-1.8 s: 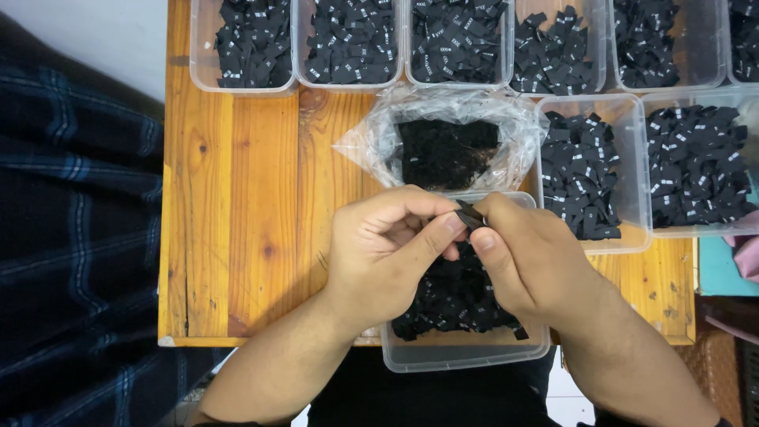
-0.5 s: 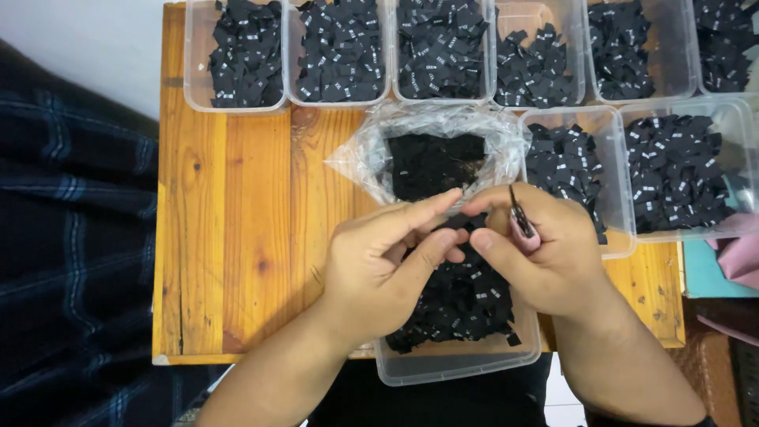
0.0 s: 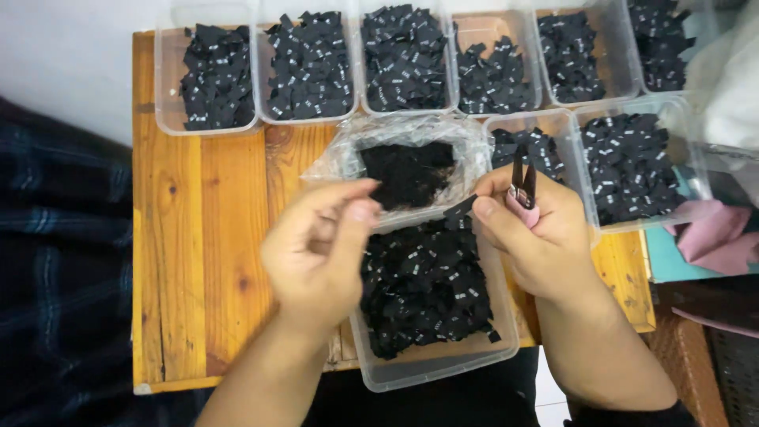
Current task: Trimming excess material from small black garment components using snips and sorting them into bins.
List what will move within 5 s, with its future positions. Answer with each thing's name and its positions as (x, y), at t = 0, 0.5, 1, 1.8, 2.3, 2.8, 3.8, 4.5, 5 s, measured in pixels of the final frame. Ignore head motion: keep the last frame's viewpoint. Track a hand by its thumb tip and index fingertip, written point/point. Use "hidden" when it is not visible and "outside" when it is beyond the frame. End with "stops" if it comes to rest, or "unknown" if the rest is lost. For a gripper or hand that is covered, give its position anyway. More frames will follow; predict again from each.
pink-handled thread snips: (522, 197) (716, 170) (671, 199) (430, 215) (434, 215) (437, 239) (460, 204) (456, 194) (461, 201)
small black fabric label: hidden hidden hidden hidden hidden (405, 243) (401, 196) (398, 201) (399, 213)
small black fabric label: hidden hidden hidden hidden hidden hidden (418, 212) (407, 192) (400, 178)
left hand: (367, 208)/(369, 191) (273, 182)/(264, 174) (265, 168)/(259, 160) (253, 171)/(252, 157) (313, 163)/(317, 158) (387, 256)/(397, 251) (392, 214)/(390, 189) (386, 210)/(380, 197) (395, 220)/(388, 217)
right hand: (480, 202)/(477, 211) (679, 163)/(675, 163) (650, 196)/(673, 144) (428, 227)/(420, 200) (424, 226)/(422, 211) (427, 244)/(419, 241) (425, 218)/(411, 173) (410, 202)/(415, 206) (418, 207)/(412, 204)

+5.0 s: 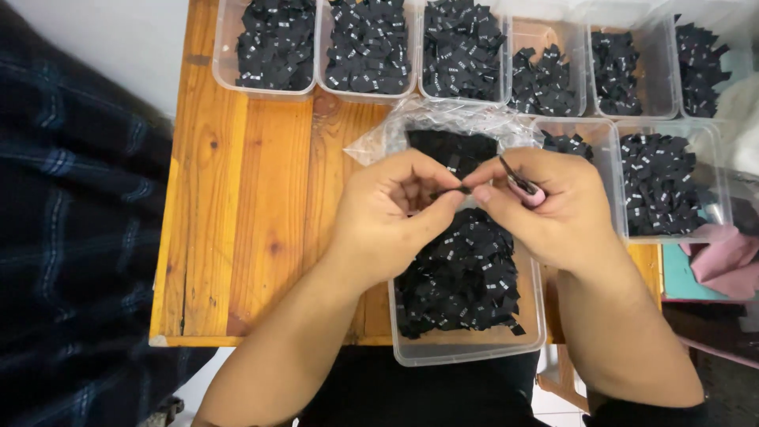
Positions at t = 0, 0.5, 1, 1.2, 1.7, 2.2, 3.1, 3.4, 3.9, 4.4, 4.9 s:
pink-handled thread snips: (523, 186) (533, 199) (532, 199) (522, 184) (493, 194) (491, 202) (495, 199) (490, 194) (480, 199) stops
small black fabric label: (461, 190) (480, 200) (481, 203) (471, 193) (464, 197) (468, 202) (472, 198) (449, 179) (454, 181) stops
left hand: (459, 195)/(456, 190) (478, 207)/(482, 193) (478, 206)/(481, 199) (465, 198)/(465, 195) (457, 199)/(459, 198) (463, 202)/(464, 202) (465, 200)/(466, 194) (453, 185)/(449, 177) (455, 187)/(454, 181) stops
right hand: (478, 187)/(471, 184) (482, 203)/(489, 202) (485, 206)/(491, 210) (523, 194)/(486, 176) (493, 212)/(476, 192) (487, 219)/(475, 197) (494, 210)/(485, 199) (493, 207)/(481, 200) (482, 211)/(472, 207) (482, 211)/(472, 206) (482, 211)/(475, 213)

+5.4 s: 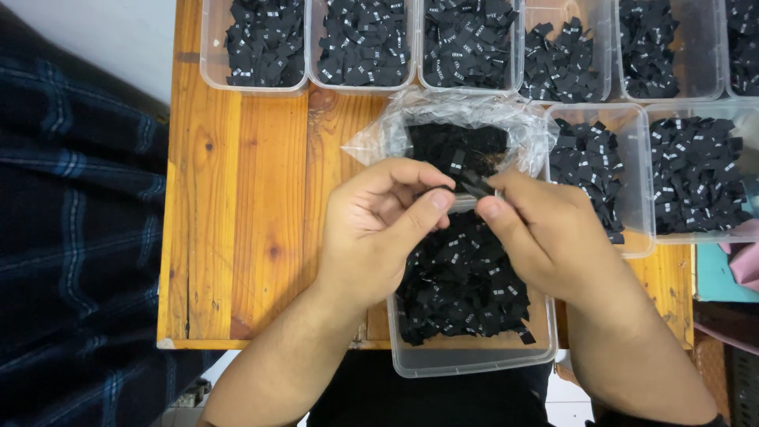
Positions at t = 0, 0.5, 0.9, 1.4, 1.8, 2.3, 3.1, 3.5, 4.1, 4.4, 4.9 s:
pink-handled thread snips: (485, 189) (533, 204) (550, 186) (462, 59) (416, 39) (473, 154) (497, 143) (504, 148) (498, 150) (507, 160) (545, 145)
small black fabric label: (445, 189) (460, 200) (483, 195) (417, 84) hidden hidden hidden hidden hidden hidden hidden
small black fabric label: (455, 163) (455, 163) (455, 163) (455, 163) (455, 163) (455, 163) (459, 165) (449, 172) (448, 163) (455, 175) (480, 169)
left hand: (448, 196)/(447, 185) (462, 212)/(459, 162) (445, 197)/(449, 164) (284, 143)/(275, 123) (281, 133)/(266, 116) (285, 146)/(271, 126) (387, 145)/(381, 121) (447, 188)/(444, 158) (434, 174)/(440, 157) (447, 183)/(447, 154) (443, 183)/(445, 158)
right hand: (488, 203)/(490, 208) (490, 208)/(487, 197) (501, 192)/(498, 191) (434, 75)/(441, 92) (402, 51)/(396, 39) (464, 187)/(462, 143) (469, 174)/(470, 168) (463, 170)/(461, 169) (468, 158)/(460, 164) (453, 192)/(451, 171) (490, 168)/(491, 158)

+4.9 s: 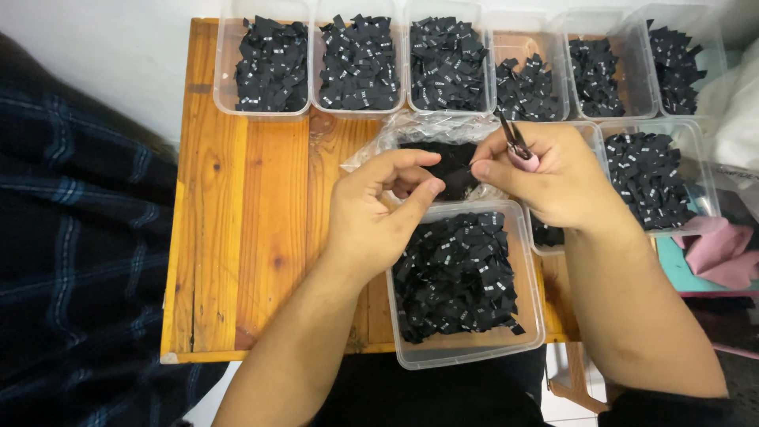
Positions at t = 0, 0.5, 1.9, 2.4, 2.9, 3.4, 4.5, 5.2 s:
pink-handled thread snips: (518, 149) (520, 157) (488, 186) (508, 189) (517, 185) (513, 185) (479, 204) (475, 205)
small black fabric label: (466, 173) (460, 176) (430, 169) (454, 199) (460, 197) (460, 190) (454, 204) (452, 201)
left hand: (437, 183)/(438, 161) (453, 191)/(446, 169) (432, 173)/(422, 162) (459, 215)/(450, 175) (451, 206)/(450, 177) (449, 198)/(447, 184) (450, 207)/(453, 201) (448, 204)/(454, 196)
right hand: (475, 171)/(475, 163) (475, 169)/(474, 163) (444, 179)/(449, 178) (462, 199)/(458, 188) (469, 200)/(471, 196) (476, 193)/(469, 176) (470, 219)/(460, 194) (467, 215)/(463, 199)

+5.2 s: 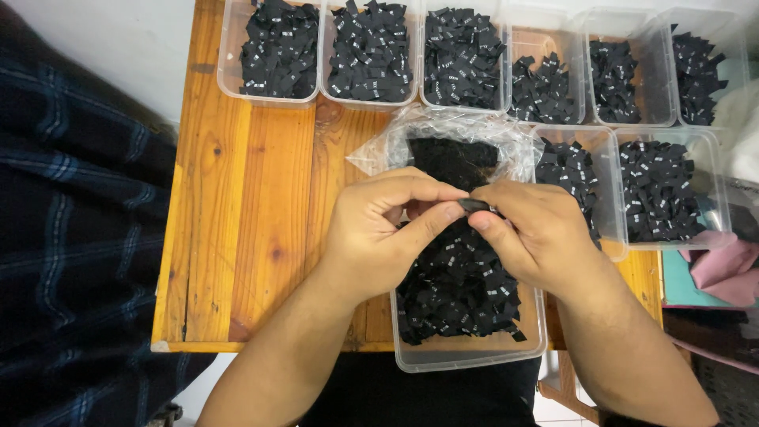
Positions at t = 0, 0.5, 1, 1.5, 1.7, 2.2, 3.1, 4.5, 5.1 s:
pink-handled thread snips: (484, 208) (478, 197) (468, 197) (468, 198) (468, 196) (488, 193) (547, 181) (538, 177) (534, 188)
small black fabric label: (463, 203) (447, 182) (448, 187) (449, 187) (450, 186) (453, 186) (492, 179) (483, 171) (485, 179)
left hand: (458, 206)/(464, 198) (437, 186)/(440, 181) (439, 188)/(443, 187) (442, 187)/(445, 189) (441, 187)/(445, 189) (444, 189)/(449, 179) (443, 189)/(453, 166) (472, 173)/(482, 137) (482, 177)/(473, 169)
right hand: (475, 218)/(471, 201) (479, 210)/(470, 201) (472, 210)/(462, 208) (471, 208)/(463, 209) (471, 206)/(462, 210) (481, 198)/(463, 198) (502, 181)/(507, 184) (498, 184)/(497, 168) (489, 191)/(489, 178)

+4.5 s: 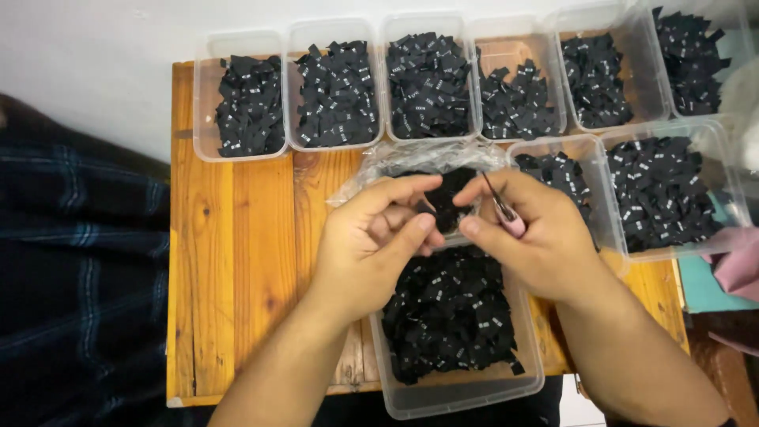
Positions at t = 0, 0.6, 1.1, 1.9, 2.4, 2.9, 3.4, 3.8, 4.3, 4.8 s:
pink-handled thread snips: (505, 212) (503, 223) (502, 227) (463, 228) (454, 233) (455, 231) (455, 232) (459, 231) (459, 232) (460, 237)
small black fabric label: (446, 213) (447, 222) (449, 224) (404, 210) (413, 218) (416, 219) (417, 220) (423, 221) (429, 223) (430, 227)
left hand: (432, 219)/(437, 182) (439, 225)/(428, 219) (443, 223)/(448, 218) (404, 211)/(409, 217) (412, 221)/(419, 224) (417, 221)/(422, 226) (418, 222)/(423, 225) (421, 225)/(424, 223) (425, 226)/(428, 223) (427, 228)/(429, 230)
right hand: (465, 223)/(462, 206) (458, 230)/(456, 217) (458, 227)/(459, 231) (464, 245)/(451, 222) (456, 245)/(446, 238) (458, 245)/(450, 238) (458, 245)/(450, 238) (464, 241)/(451, 237) (464, 245)/(455, 238) (463, 247)/(454, 244)

